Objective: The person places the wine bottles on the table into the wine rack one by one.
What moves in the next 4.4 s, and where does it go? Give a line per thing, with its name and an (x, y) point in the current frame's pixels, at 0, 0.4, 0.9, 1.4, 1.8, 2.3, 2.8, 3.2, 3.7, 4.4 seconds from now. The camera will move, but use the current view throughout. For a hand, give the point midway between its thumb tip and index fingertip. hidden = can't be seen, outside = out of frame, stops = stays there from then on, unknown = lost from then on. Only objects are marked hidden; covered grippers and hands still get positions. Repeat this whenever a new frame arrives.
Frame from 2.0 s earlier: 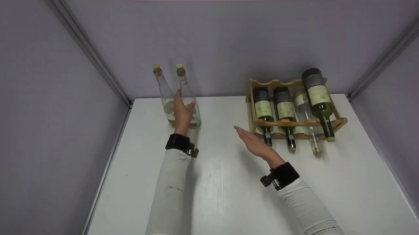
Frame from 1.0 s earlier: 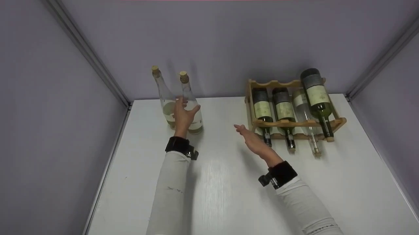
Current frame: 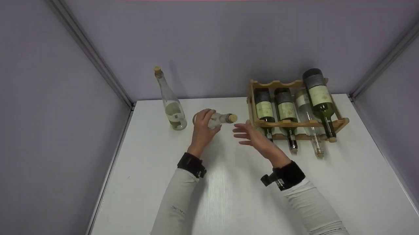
clear glass wine bottle with cork: (212, 119) (213, 123) (215, 125) (216, 123) (221, 119) (233, 113) (250, 108) (261, 106) (281, 100) (296, 99)
left hand: (217, 118) (222, 125) (226, 128) (226, 129) (230, 134) (230, 138) (233, 137) (243, 138) (252, 139) (258, 142)
right hand: (239, 123) (235, 127) (234, 140) (235, 143) (241, 142) (251, 138) (266, 135) (276, 132) (292, 126) (300, 124)

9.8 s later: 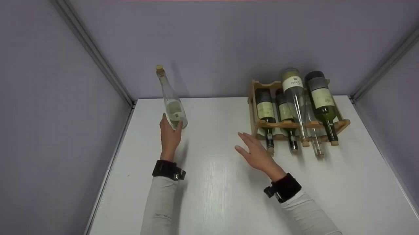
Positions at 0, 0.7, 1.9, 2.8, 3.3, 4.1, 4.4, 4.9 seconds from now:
clear glass wine bottle with cork: (172, 101) (171, 101) (175, 105) (191, 118) (201, 125) (205, 127) (206, 127) (210, 124)
left hand: (171, 117) (166, 102) (173, 104) (194, 116) (203, 125) (211, 130) (214, 130) (217, 129)

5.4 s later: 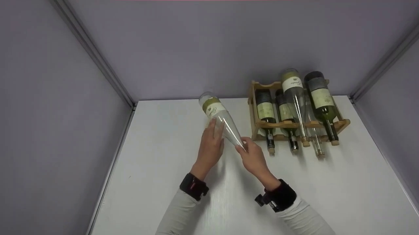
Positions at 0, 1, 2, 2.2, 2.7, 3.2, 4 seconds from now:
clear glass wine bottle with cork: (221, 119) (249, 107) (272, 102) stops
left hand: (222, 131) (238, 135) unknown
right hand: (236, 142) (258, 132) (276, 122) stops

